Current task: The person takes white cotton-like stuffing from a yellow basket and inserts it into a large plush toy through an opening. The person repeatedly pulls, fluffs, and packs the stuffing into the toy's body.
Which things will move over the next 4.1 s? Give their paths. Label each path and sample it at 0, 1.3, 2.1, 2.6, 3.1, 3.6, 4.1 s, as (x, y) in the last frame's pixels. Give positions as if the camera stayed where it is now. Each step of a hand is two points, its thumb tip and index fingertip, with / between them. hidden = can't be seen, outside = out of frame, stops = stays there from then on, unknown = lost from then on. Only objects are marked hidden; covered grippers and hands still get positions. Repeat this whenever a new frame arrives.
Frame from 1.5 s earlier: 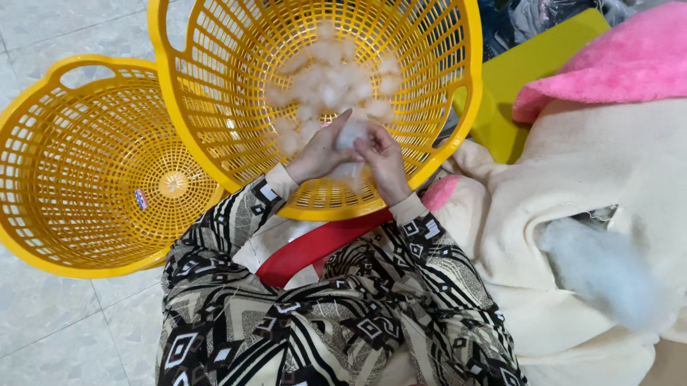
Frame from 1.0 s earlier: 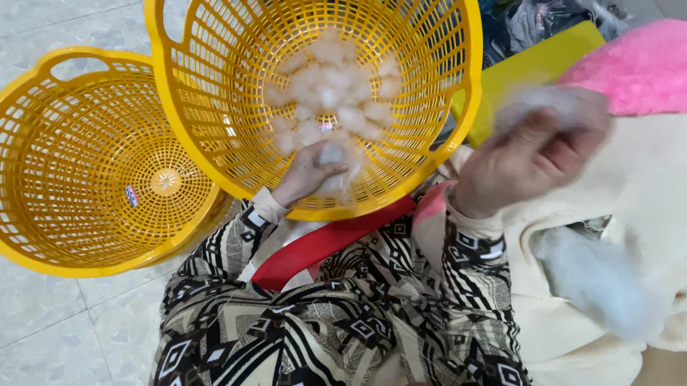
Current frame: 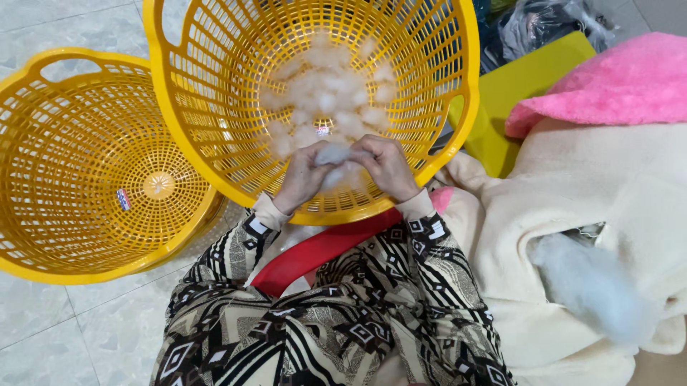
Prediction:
small wad of white stuffing: (334, 155) (330, 156) (326, 167) (316, 151) (323, 160) (351, 142) (326, 147)
tuft of white stuffing: hidden hidden (521, 79) (374, 77) stops
left hand: (341, 163)/(346, 153) (339, 165)/(338, 139) (333, 172)/(329, 155) (327, 159)/(317, 139) (303, 152)/(309, 150) (268, 109)/(266, 55) (333, 146)/(336, 128)
right hand: (353, 153)/(354, 152) (337, 158)/(334, 147) (522, 96)/(528, 99) (349, 152)/(352, 111) (334, 161)/(325, 152) (350, 146)/(357, 126) (334, 165)/(341, 141)

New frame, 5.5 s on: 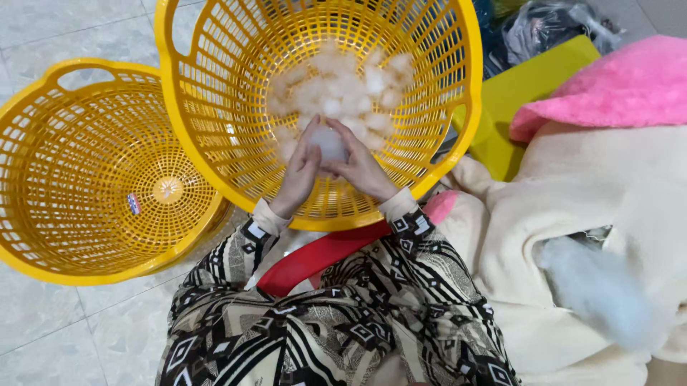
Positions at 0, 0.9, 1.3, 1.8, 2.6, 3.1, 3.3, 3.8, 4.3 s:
small wad of white stuffing: (326, 146) (355, 145) (339, 145) (340, 160) (324, 143) (307, 148) (309, 143) (298, 87) hidden
tuft of white stuffing: hidden hidden hidden hidden hidden (510, 96) (364, 25) hidden hidden
left hand: (317, 150)/(316, 125) (284, 96)/(274, 38) (344, 157)/(338, 126) (330, 162)/(341, 156) (312, 143)/(312, 131) (301, 143)/(299, 137) (312, 148)/(308, 135) (283, 112)/(290, 94) (411, 144)/(425, 100)
right hand: (331, 168)/(335, 131) (353, 145)/(354, 136) (348, 153)/(348, 138) (358, 146)/(358, 147) (334, 154)/(332, 135) (492, 96)/(501, 89) (389, 79)/(385, 17) (342, 193)/(350, 169) (477, 280)/(504, 263)

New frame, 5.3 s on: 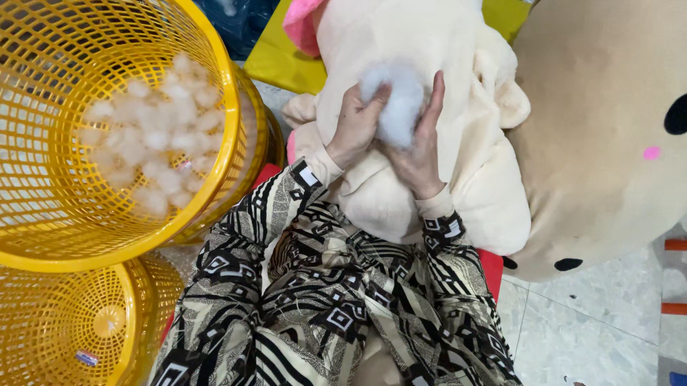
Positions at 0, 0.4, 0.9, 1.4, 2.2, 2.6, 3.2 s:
large clump of white stuffing: (394, 101) (364, 95) (173, 38) (124, 134) (115, 180) (126, 177) (194, 186)
left hand: (390, 85)/(401, 82) (346, 51)/(365, 63) (103, 8)/(120, 7) (100, 121)/(98, 118) (110, 174)/(98, 168) (109, 176)/(104, 168) (190, 180)/(192, 176)
right hand: (368, 143)/(436, 80) (398, 134)/(396, 122) (427, 117)/(425, 100) (155, 156)/(134, 114) (117, 69)/(64, 27) (136, 178)/(107, 154) (156, 102)/(162, 107)

